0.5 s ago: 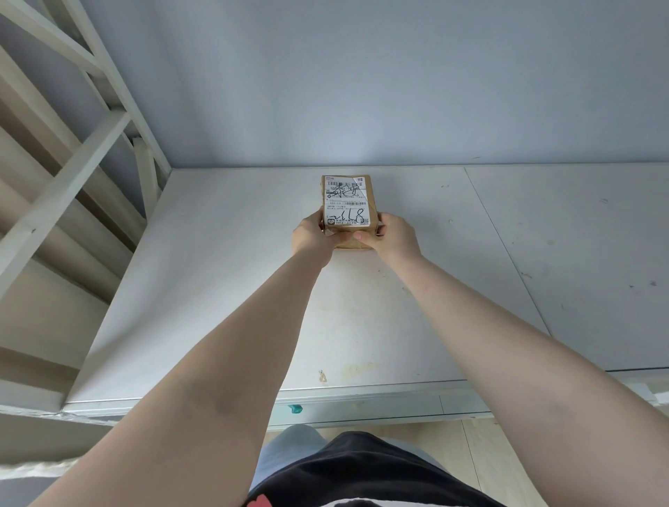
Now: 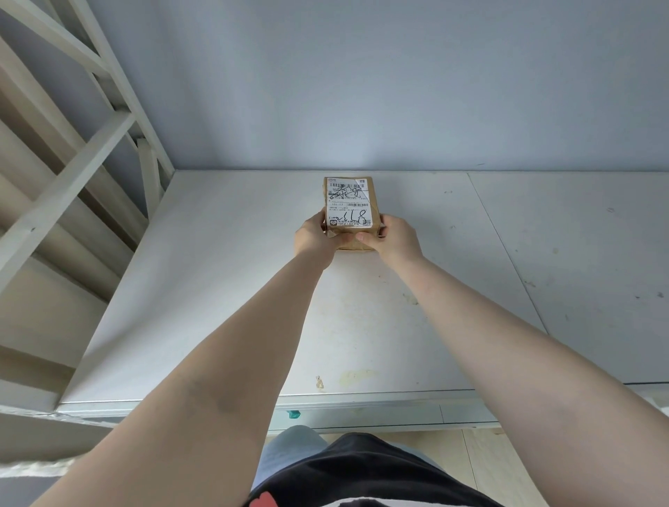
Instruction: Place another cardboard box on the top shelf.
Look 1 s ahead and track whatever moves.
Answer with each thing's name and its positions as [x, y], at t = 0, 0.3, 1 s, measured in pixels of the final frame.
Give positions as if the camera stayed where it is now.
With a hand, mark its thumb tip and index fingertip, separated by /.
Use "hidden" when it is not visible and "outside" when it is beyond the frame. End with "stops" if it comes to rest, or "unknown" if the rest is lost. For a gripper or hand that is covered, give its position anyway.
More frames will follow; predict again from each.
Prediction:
left hand: [354, 234]/[342, 217] [354, 233]/[340, 213] [359, 232]/[327, 213]

